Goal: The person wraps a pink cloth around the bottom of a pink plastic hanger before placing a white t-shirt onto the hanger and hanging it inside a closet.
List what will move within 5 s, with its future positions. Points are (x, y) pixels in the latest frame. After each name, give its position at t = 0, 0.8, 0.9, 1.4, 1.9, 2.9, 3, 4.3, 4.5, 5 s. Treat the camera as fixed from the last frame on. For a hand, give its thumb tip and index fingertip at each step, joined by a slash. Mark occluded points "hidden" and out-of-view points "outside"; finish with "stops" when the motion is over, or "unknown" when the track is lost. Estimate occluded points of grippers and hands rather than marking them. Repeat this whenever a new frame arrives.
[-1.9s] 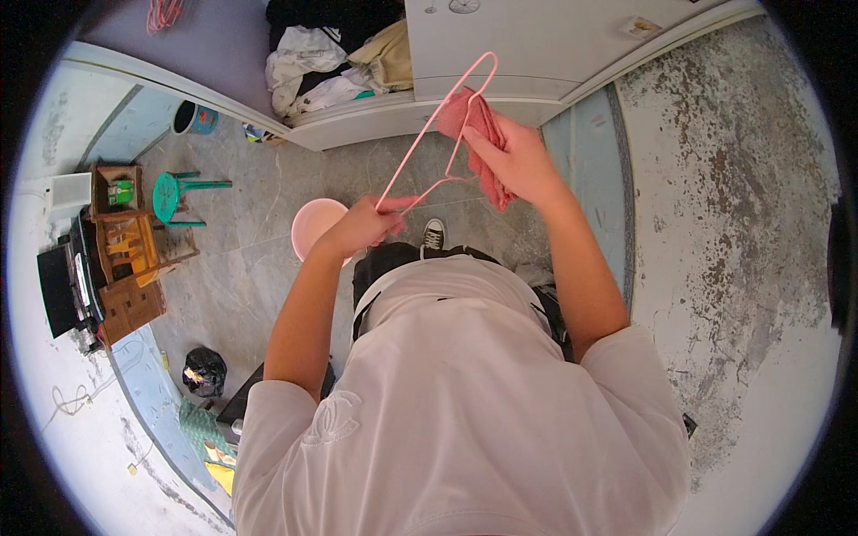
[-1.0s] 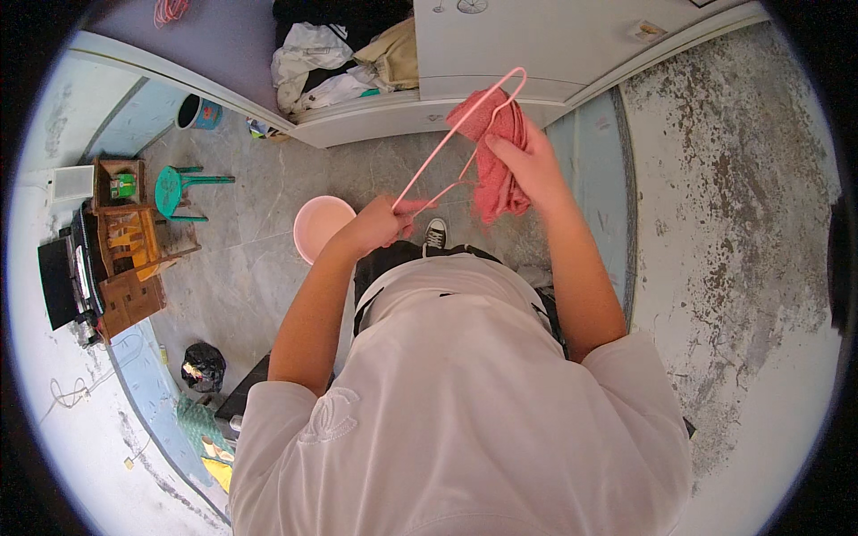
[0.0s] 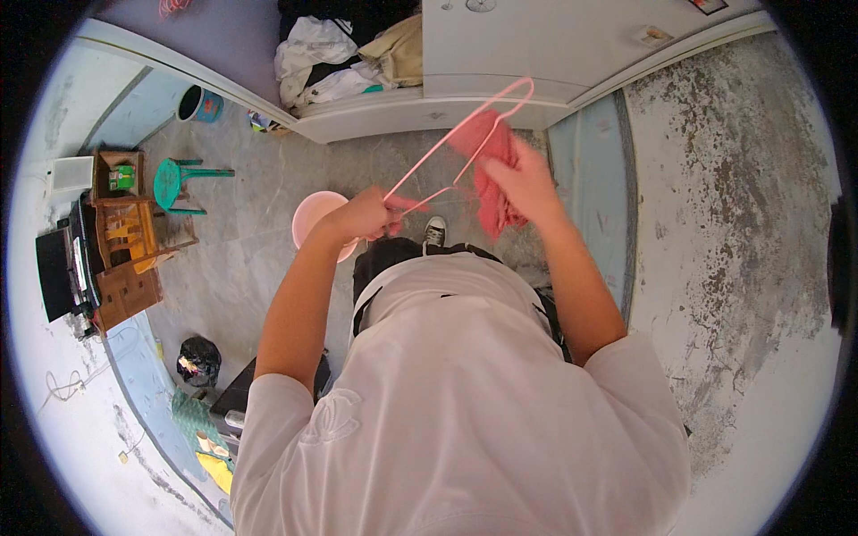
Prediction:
pink plastic hanger: (440, 172) (441, 156) (440, 157) (442, 156) (439, 185) (437, 192) (440, 195) (440, 163) (436, 167) (433, 154)
pink cloth: (491, 163) (471, 180) (471, 182) (470, 179) (512, 153) (498, 117) (489, 127) (478, 156) (496, 149) (466, 180)
left hand: (398, 220)/(423, 211) (411, 216)/(433, 207) (410, 219)/(431, 211) (411, 215)/(434, 210) (401, 233)/(418, 231) (396, 238)/(410, 238) (397, 238)/(412, 238) (407, 220)/(421, 223) (402, 226)/(416, 228) (406, 217)/(418, 216)
right hand: (485, 161)/(485, 143) (466, 178)/(464, 152) (469, 174)/(466, 149) (465, 177)/(462, 155) (524, 127)/(512, 123) (499, 144)/(478, 111) (492, 152)/(468, 123) (479, 149)/(476, 135) (490, 144)/(486, 126) (460, 181)/(454, 157)

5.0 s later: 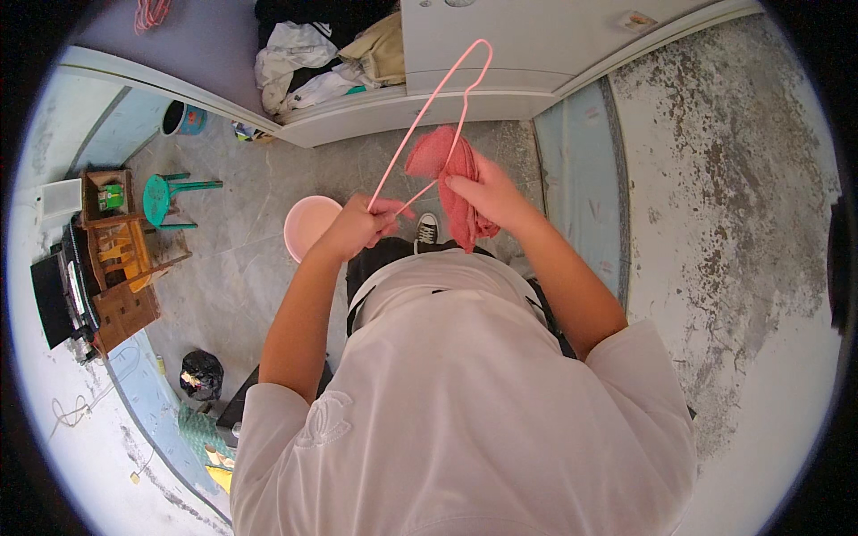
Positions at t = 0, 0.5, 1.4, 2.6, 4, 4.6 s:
pink plastic hanger: (420, 154) (403, 153) (396, 142) (398, 122) (430, 130) (414, 121)
pink cloth: (454, 178) (451, 171) (460, 150) (450, 126) (498, 101) (464, 147)
left hand: (397, 219)/(409, 218) (384, 225)/(398, 220) (384, 216)/(398, 216) (390, 199)/(403, 195) (398, 196)/(411, 197) (391, 196)/(405, 189)
right hand: (449, 180)/(441, 156) (464, 199)/(452, 156) (468, 163)/(455, 144) (464, 143)/(457, 120) (498, 91)/(512, 83) (455, 130)/(467, 123)

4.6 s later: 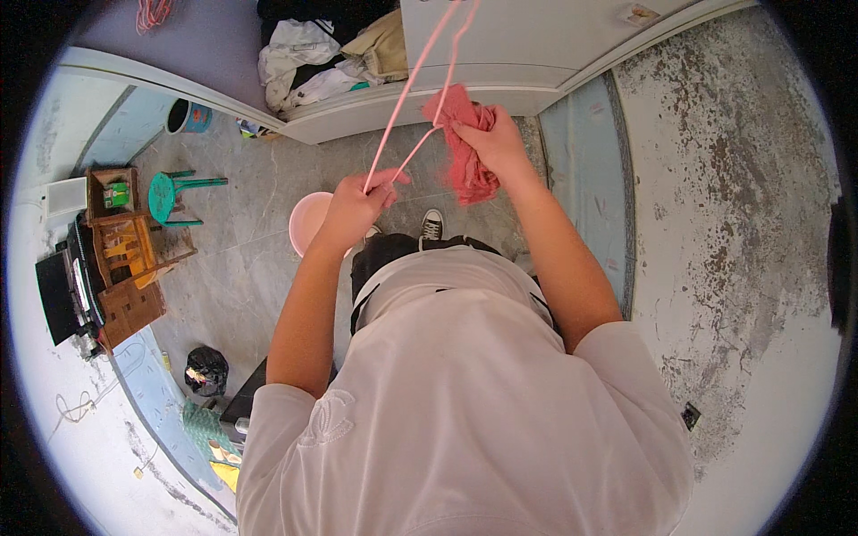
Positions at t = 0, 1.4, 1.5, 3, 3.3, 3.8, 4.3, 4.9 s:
pink plastic hanger: (414, 115) (430, 152) (434, 149) (385, 130) (389, 135) (379, 133) (401, 125) (397, 134)
pink cloth: (465, 141) (491, 102) (484, 110) (471, 139) (462, 127) (457, 142) (442, 153) (484, 132)
left hand: (391, 190)/(406, 183) (406, 217)/(418, 219) (406, 215)/(419, 218) (382, 204)/(398, 200) (387, 207)/(403, 205) (395, 199)/(409, 197) (412, 187)/(427, 181) (400, 202)/(414, 203)
right hand: (456, 123)/(469, 117) (501, 73)/(489, 71) (494, 81)/(480, 78) (472, 137)/(470, 111) (468, 130)/(465, 106) (474, 118)/(457, 119) (471, 116)/(446, 121) (483, 122)/(484, 104)

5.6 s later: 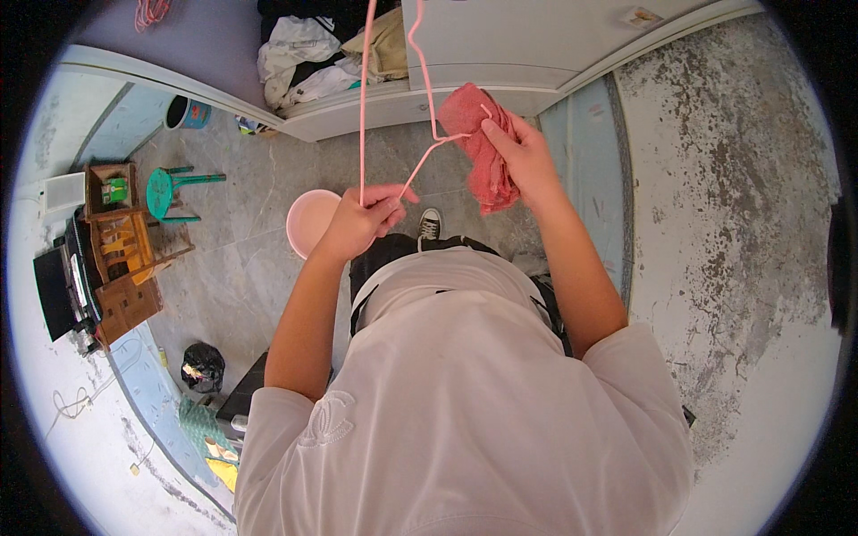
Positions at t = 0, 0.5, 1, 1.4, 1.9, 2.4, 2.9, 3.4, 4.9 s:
pink plastic hanger: (399, 131) (388, 134) (438, 174) (430, 177) (426, 173) (414, 179) (413, 183) (424, 182) (423, 174)
pink cloth: (481, 145) (436, 148) (454, 154) (431, 146) (442, 143) (481, 131) (479, 139) (435, 156) (433, 155)
left hand: (399, 204)/(413, 202) (417, 191)/(430, 180) (303, 154)/(322, 135) (407, 209)/(408, 220) (390, 197)/(403, 214) (371, 208)/(390, 218) (371, 209)/(389, 223) (387, 201)/(401, 219) (392, 206)/(404, 206)
right hand: (487, 122)/(481, 114) (448, 128)/(438, 127) (460, 166)/(452, 143) (448, 168)/(437, 140) (466, 175)/(445, 134) (500, 163)/(480, 127) (484, 174)/(467, 141) (449, 183)/(431, 145) (447, 177)/(426, 136)

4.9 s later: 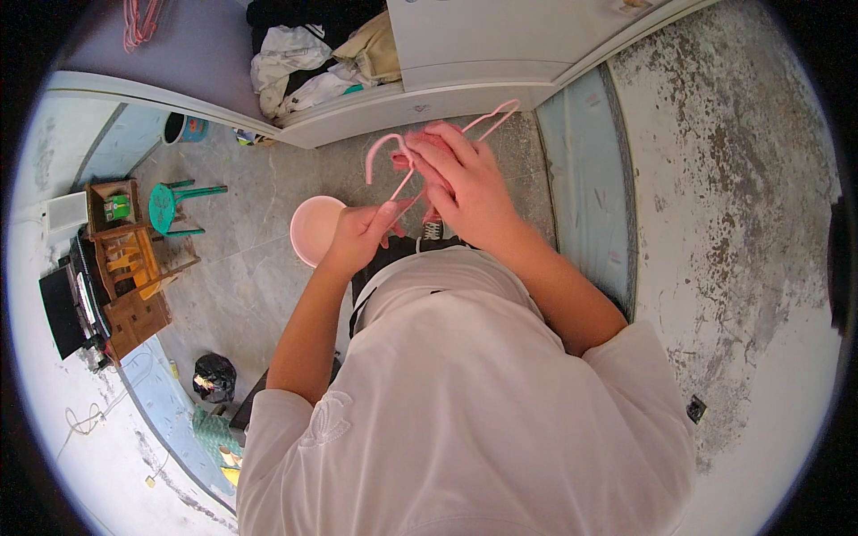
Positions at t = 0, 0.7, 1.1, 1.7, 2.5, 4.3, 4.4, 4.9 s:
pink plastic hanger: (421, 177) (413, 181) (411, 178) (407, 172) (399, 179) (403, 187) (402, 184) (414, 186)
pink cloth: (429, 158) (469, 141) (457, 139) (451, 129) (485, 116) (499, 138) (500, 147) (502, 138)
left hand: (392, 209)/(405, 209) (376, 214)/(395, 213) (381, 209)/(402, 210) (378, 207)/(400, 209) (360, 213)/(386, 218) (359, 216)/(380, 232) (357, 214)/(379, 229) (375, 220)/(391, 220)
right hand: (445, 178)/(421, 140) (481, 153)/(469, 111) (469, 154)/(453, 109) (468, 147)/(456, 104) (492, 143)/(469, 110) (512, 157)/(500, 127) (509, 149)/(505, 116) (515, 126)/(515, 112)

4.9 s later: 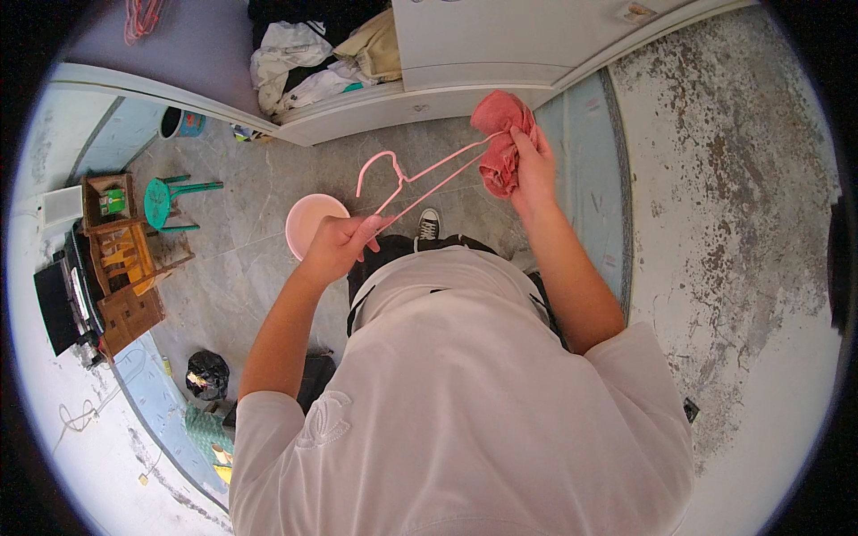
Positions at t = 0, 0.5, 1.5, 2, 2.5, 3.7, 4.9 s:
pink plastic hanger: (414, 188) (416, 193) (398, 175) (424, 178) (417, 176) (310, 114) (357, 140)
pink cloth: (503, 141) (495, 148) (474, 124) (468, 121) (442, 122) (496, 145) (416, 173)
left hand: (374, 221)/(390, 221) (383, 228)/(395, 225) (379, 209)/(406, 207) (392, 211)/(396, 184) (417, 200)/(412, 199) (319, 156)/(333, 153) (386, 161)/(378, 128)
right hand: (516, 129)/(516, 115) (504, 134)/(505, 118) (491, 105)/(481, 92) (474, 110)/(474, 85) (448, 113)/(453, 84) (511, 131)/(500, 124) (436, 147)/(418, 150)

